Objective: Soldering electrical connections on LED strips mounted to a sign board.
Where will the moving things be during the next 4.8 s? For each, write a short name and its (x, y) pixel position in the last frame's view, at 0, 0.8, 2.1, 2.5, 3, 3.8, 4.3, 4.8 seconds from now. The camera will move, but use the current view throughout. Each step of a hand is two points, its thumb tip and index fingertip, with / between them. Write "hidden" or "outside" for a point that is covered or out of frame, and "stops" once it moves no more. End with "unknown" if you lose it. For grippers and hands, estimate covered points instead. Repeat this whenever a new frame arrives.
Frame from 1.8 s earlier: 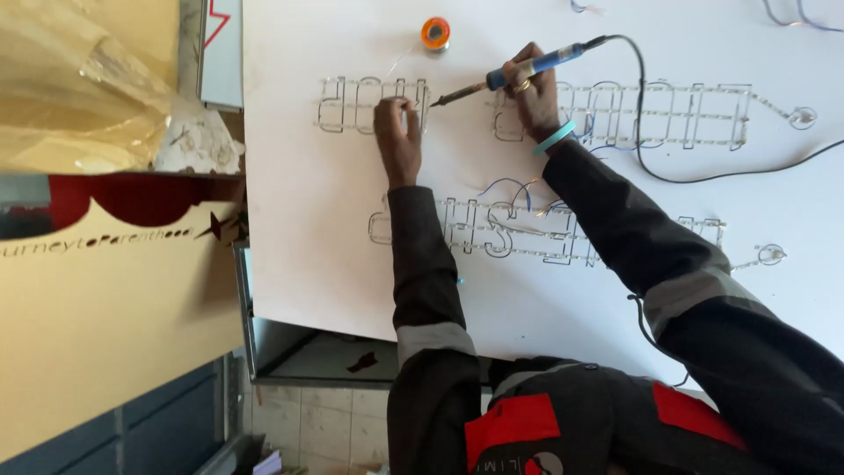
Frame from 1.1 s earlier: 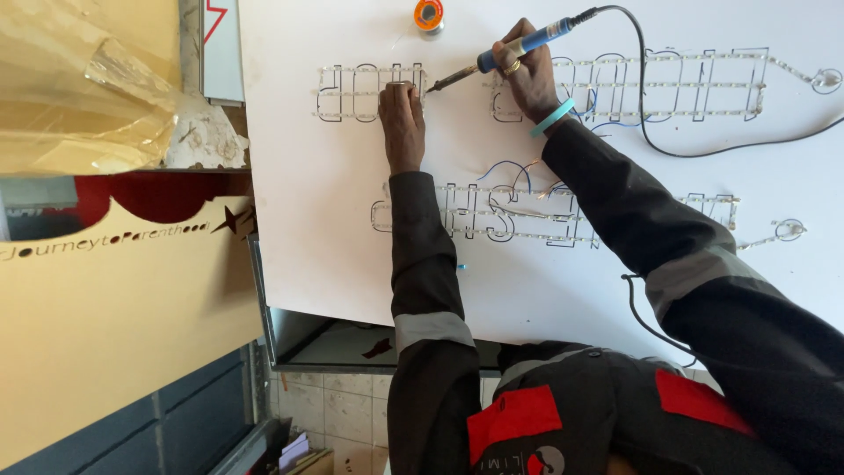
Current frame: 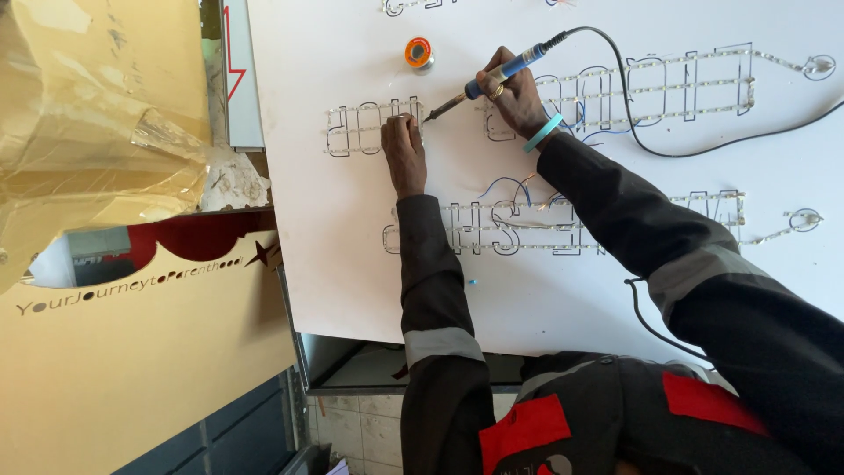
blue soldering iron: (494, 78) (496, 75) (494, 79) (495, 80) (470, 78) (465, 79) stops
right hand: (478, 75)/(487, 81) (482, 70)/(490, 76) (479, 77)/(487, 79) (486, 76)/(493, 77) (454, 77)/(465, 76) (447, 80)/(459, 77) stops

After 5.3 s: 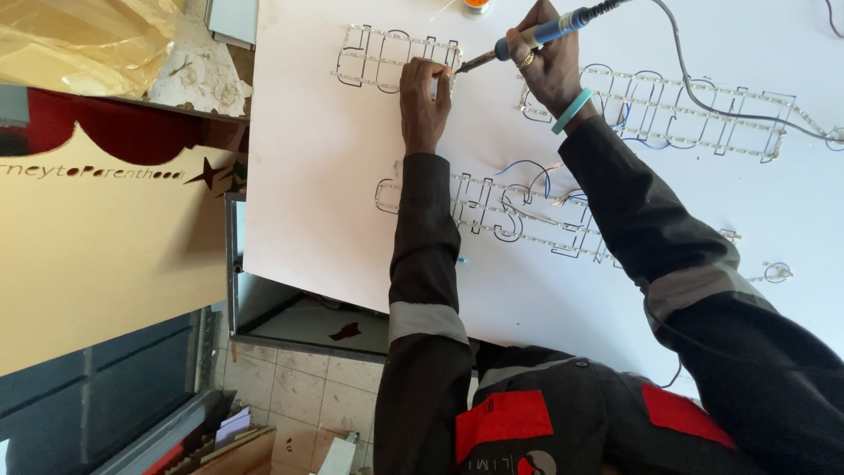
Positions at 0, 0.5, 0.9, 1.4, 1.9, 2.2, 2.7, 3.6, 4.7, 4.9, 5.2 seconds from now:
blue soldering iron: (525, 40) (529, 36) (527, 43) (525, 43) (524, 43) (523, 45) (526, 46) (528, 47) (531, 49) (532, 50) (568, 42)
left hand: (445, 71)/(445, 78) (442, 66)/(442, 72) (434, 64)/(436, 69) (437, 65)/(440, 67) (439, 65)/(437, 65) (438, 66)/(437, 65) (442, 67)/(440, 68) (445, 69)/(441, 67) (438, 67)/(436, 68) (436, 66)/(437, 68) (418, 62)/(421, 68)
right hand: (509, 36)/(517, 37) (519, 32)/(522, 37) (511, 39)/(520, 38) (510, 40)/(519, 39) (508, 39)/(516, 39) (507, 41)/(516, 43) (513, 39)/(519, 43) (516, 41)/(524, 44) (520, 47)/(528, 45) (523, 47)/(530, 46) (593, 28)/(576, 42)

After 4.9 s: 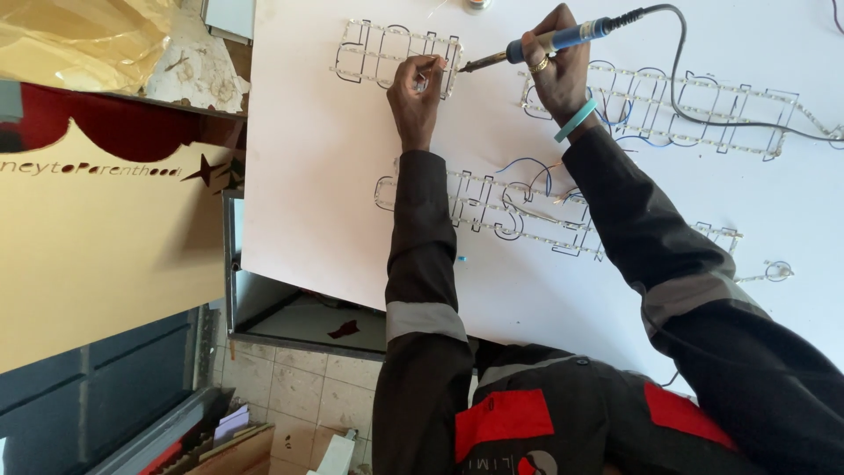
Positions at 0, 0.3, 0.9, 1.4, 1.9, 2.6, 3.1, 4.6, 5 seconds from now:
blue soldering iron: (537, 46) (573, 38) (592, 28) (725, 44) (745, 115) (679, 129) (612, 168) (548, 56) (561, 53)
short blue wire: (525, 160) (525, 160) (525, 160) (519, 143) (464, 190) stops
short dark wire: hidden hidden hidden (548, 156) (564, 140) (611, 166) (577, 192) (448, 107) (441, 117)
left hand: (439, 62)/(440, 64) (421, 58)/(423, 65) (477, 150)/(495, 168) (532, 162)/(523, 155) (519, 186)/(509, 179) (600, 161)/(603, 158) (571, 193)/(571, 189) (432, 63)/(445, 62) (429, 74)/(429, 81)
right hand: (528, 43)/(534, 42) (599, 24)/(581, 38) (610, 6)/(588, 28) (759, 24)/(736, 53) (767, 108)/(759, 120) (627, 166)/(663, 136) (575, 191)/(593, 183) (541, 54)/(540, 59) (587, 46)/(561, 45)

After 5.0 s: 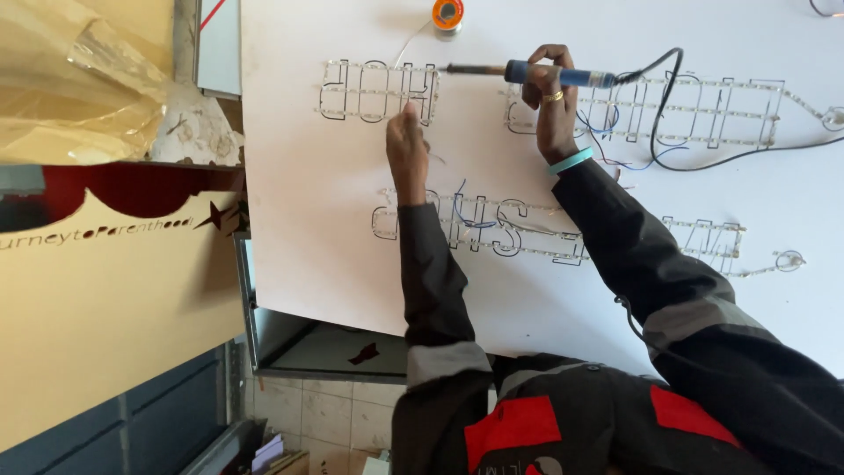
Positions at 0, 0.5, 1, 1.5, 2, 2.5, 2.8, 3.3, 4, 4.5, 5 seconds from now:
short dark wire: (427, 145) hidden hidden hidden hidden hidden hidden (443, 156) (446, 152) (448, 149) (451, 146)
left hand: (409, 108)/(413, 111) (418, 126)/(418, 117) (426, 125)/(423, 119) (427, 125)/(424, 119) (428, 125)/(424, 119) (430, 124)/(425, 120) (428, 125)/(424, 120) (427, 123)/(424, 119) (426, 123)/(423, 119) (439, 116)/(433, 111) (440, 111)/(434, 109)
right hand: (555, 67)/(532, 65) (540, 45)/(531, 62) (536, 47)/(528, 67) (529, 50)/(523, 67) (525, 51)/(524, 66) (526, 52)/(523, 68) (526, 54)/(523, 68) (523, 53)/(520, 66) (528, 49)/(525, 65) (539, 50)/(535, 63) (538, 58)/(532, 65)

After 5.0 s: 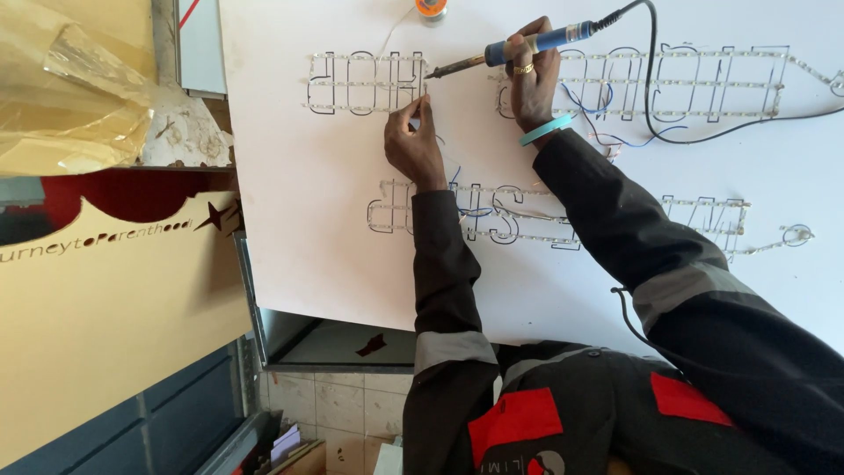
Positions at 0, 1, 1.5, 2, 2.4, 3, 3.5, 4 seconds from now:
right hand: (519, 41)/(515, 47) (520, 44)/(516, 49) (518, 44)/(515, 50) (517, 45)/(515, 50) (531, 31)/(525, 46) stops

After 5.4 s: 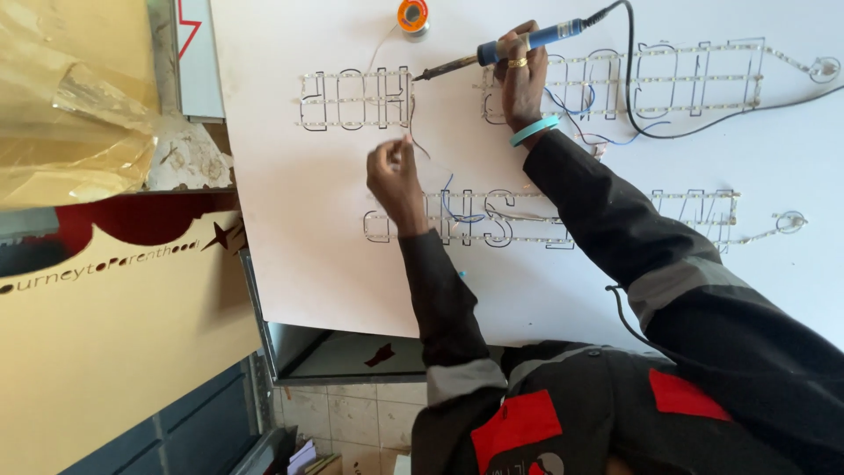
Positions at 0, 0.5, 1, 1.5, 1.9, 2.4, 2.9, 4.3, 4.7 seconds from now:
blue soldering iron: (506, 47) (505, 50) (511, 46) (494, 61) (491, 63) stops
short blue wire: (447, 207) (434, 176) (445, 167) (419, 156) (423, 148) stops
left hand: (406, 139)/(404, 145) (405, 160)/(406, 150) (429, 145)/(429, 140) (390, 131)/(389, 123) (395, 125)/(395, 120) stops
right hand: (515, 34)/(507, 48) (517, 41)/(501, 52) (526, 33)/(506, 54) (500, 53)/(490, 62) (490, 46)/(488, 61) (484, 52)/(482, 64) stops

